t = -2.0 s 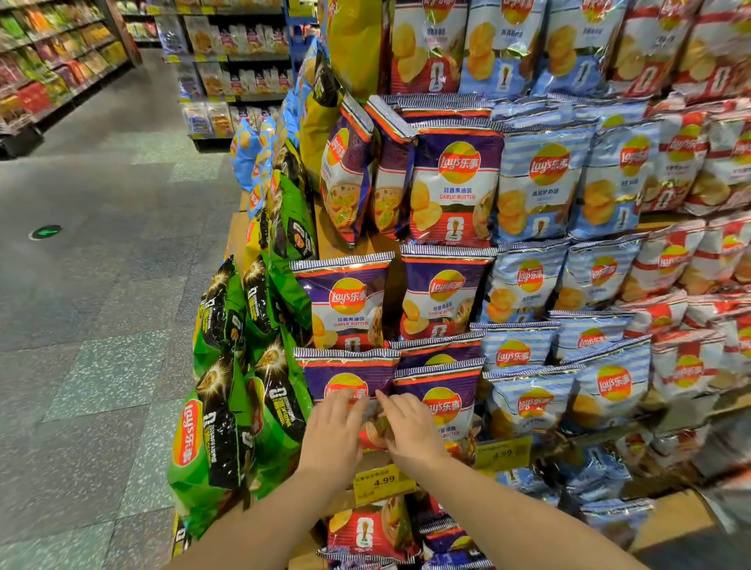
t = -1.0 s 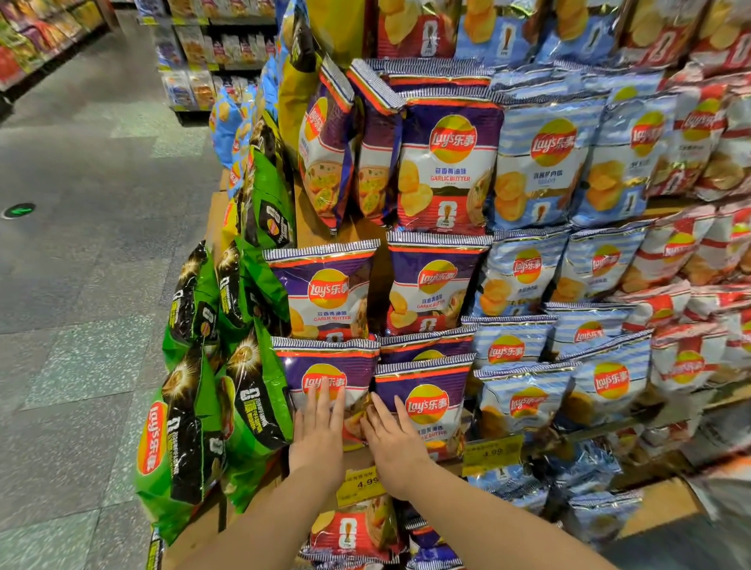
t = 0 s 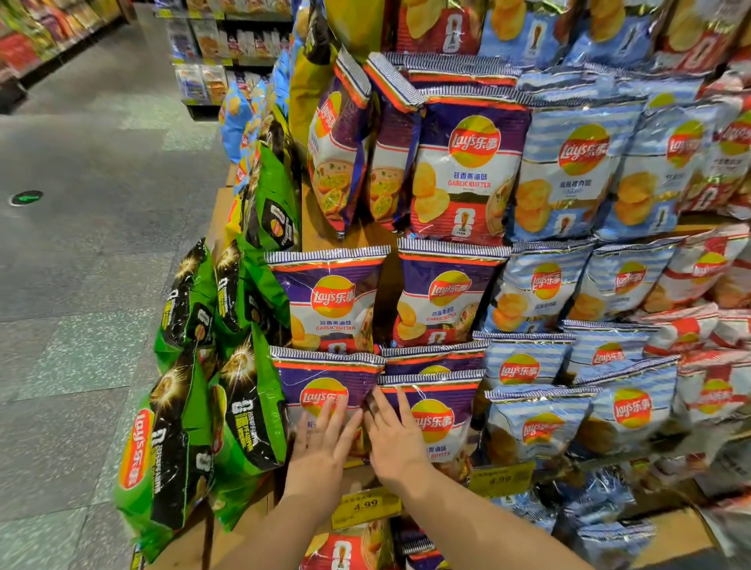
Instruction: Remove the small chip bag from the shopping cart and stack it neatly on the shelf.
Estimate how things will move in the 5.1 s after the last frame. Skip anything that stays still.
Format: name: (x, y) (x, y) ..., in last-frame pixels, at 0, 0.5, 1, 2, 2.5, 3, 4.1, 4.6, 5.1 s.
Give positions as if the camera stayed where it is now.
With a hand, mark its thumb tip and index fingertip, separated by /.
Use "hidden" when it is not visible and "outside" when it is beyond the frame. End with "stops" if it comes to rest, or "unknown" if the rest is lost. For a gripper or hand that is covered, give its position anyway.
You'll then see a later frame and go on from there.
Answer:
left hand: (339, 497)/(353, 401) (363, 465)/(358, 382) (367, 476)/(369, 384) (426, 478)/(406, 412) outside unknown
right hand: (362, 435)/(355, 394) (376, 475)/(371, 431) (397, 480)/(390, 443) (453, 494)/(456, 445) outside unknown

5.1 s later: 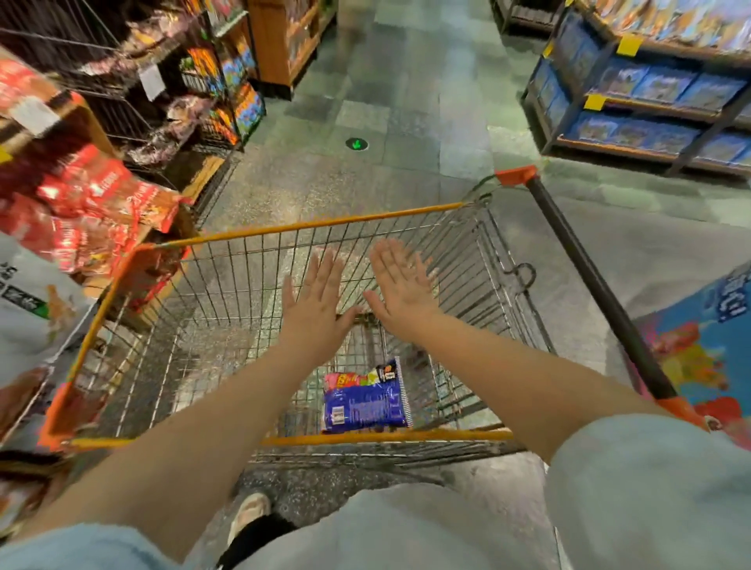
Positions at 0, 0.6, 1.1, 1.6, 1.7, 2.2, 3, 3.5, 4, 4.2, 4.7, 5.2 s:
small purple Lay's chip bag: (365, 398) (365, 398) (365, 398) (361, 387) (361, 386) (331, 360) (291, 249) (302, 202) (306, 158) (299, 164) (272, 198) (164, 198)
left hand: (355, 299)/(333, 255) (341, 323)/(308, 282) (335, 340)/(300, 297) (326, 339)/(288, 297) (324, 341)/(288, 300) (312, 371)/(260, 314) (300, 288)/(221, 216) (310, 227)/(231, 139) (316, 169)/(225, 68) (303, 179)/(215, 76) (229, 121)/outside (136, 139)/outside
right hand: (360, 288)/(373, 245) (353, 329)/(360, 285) (346, 416)/(329, 369) (366, 405)/(347, 380) (365, 403)/(348, 381) (351, 362)/(341, 334) (321, 237)/(300, 237) (296, 188)/(316, 137) (283, 137)/(338, 85) (299, 146)/(324, 97) (292, 185)/(296, 132) (177, 177)/(121, 42)

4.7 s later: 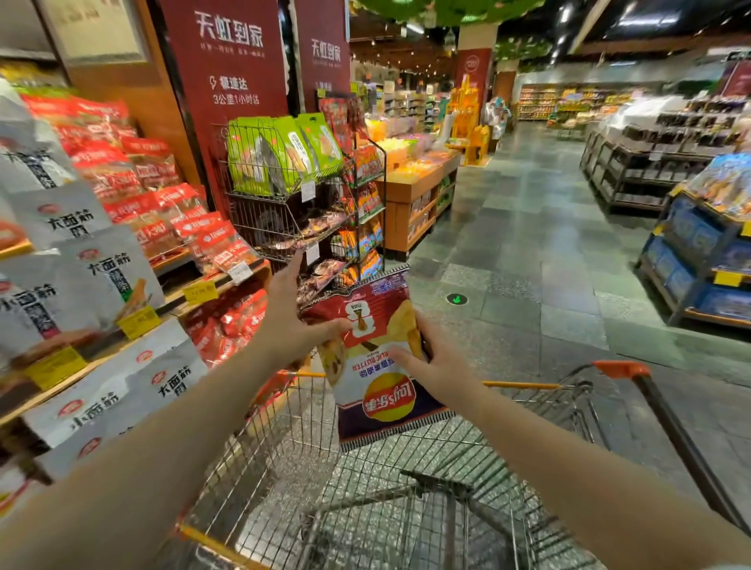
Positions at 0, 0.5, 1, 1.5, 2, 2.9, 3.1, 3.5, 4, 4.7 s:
small purple Lay's chip bag: (373, 358) (305, 356) (156, 343) outside outside outside hidden hidden hidden hidden
left hand: (358, 318)/(302, 247) (313, 334)/(306, 225) (138, 311)/(93, 272) outside outside unknown
right hand: (388, 352)/(397, 316) (322, 345)/(317, 281) (192, 344)/(218, 300) outside outside outside unknown

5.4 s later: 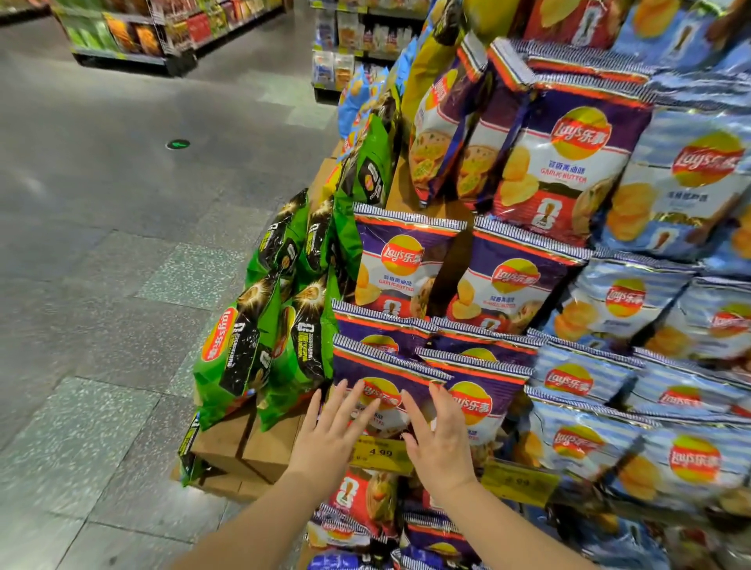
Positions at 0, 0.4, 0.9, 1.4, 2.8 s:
small purple Lay's chip bag: (383, 394) (369, 386) stops
left hand: (343, 468)/(371, 390) (371, 433)/(357, 368) (384, 423)/(375, 365) (378, 454)/(373, 385) unknown
right hand: (406, 451)/(409, 378) (390, 425)/(398, 373) (402, 417)/(401, 385) (411, 413)/(416, 365) unknown

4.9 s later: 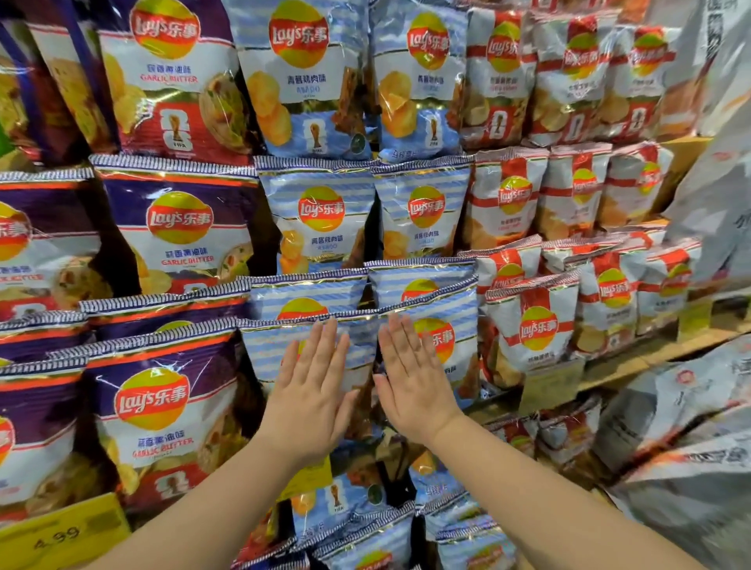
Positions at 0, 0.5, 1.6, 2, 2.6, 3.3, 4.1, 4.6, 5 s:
left hand: (355, 381)/(341, 326) (368, 367)/(350, 316) (451, 364)/(434, 314) (447, 351)/(426, 294) (375, 220)/(366, 169) (370, 177)/(344, 130) (358, 93)/(333, 36) (283, 14)/outside outside
right hand: (379, 365)/(391, 316) (406, 343)/(423, 296) (498, 296)/(512, 265) (496, 281)/(516, 239) (405, 207)/(399, 179) (407, 174)/(401, 127) (406, 87)/(417, 37) (332, 36)/outside (139, 44)/outside

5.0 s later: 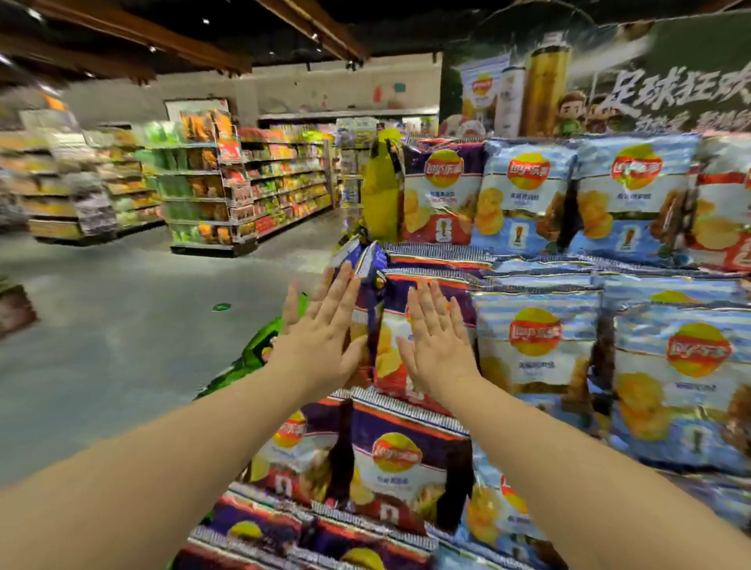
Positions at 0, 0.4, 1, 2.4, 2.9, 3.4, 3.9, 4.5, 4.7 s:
left hand: (365, 338)/(353, 273) (307, 317)/(312, 268) (203, 328)/(224, 256) (64, 209)/(84, 176) (198, 186)/(205, 158) (304, 194)/(322, 176) (344, 251)/(370, 235) (363, 202)/(383, 174) (361, 203)/(380, 176)
right hand: (401, 333)/(416, 290) (393, 332)/(417, 306) (231, 348)/(272, 298) (119, 235)/(153, 211) (215, 207)/(240, 189) (295, 238)/(312, 221) (340, 251)/(362, 244) (357, 193)/(378, 172) (362, 196)/(382, 177)

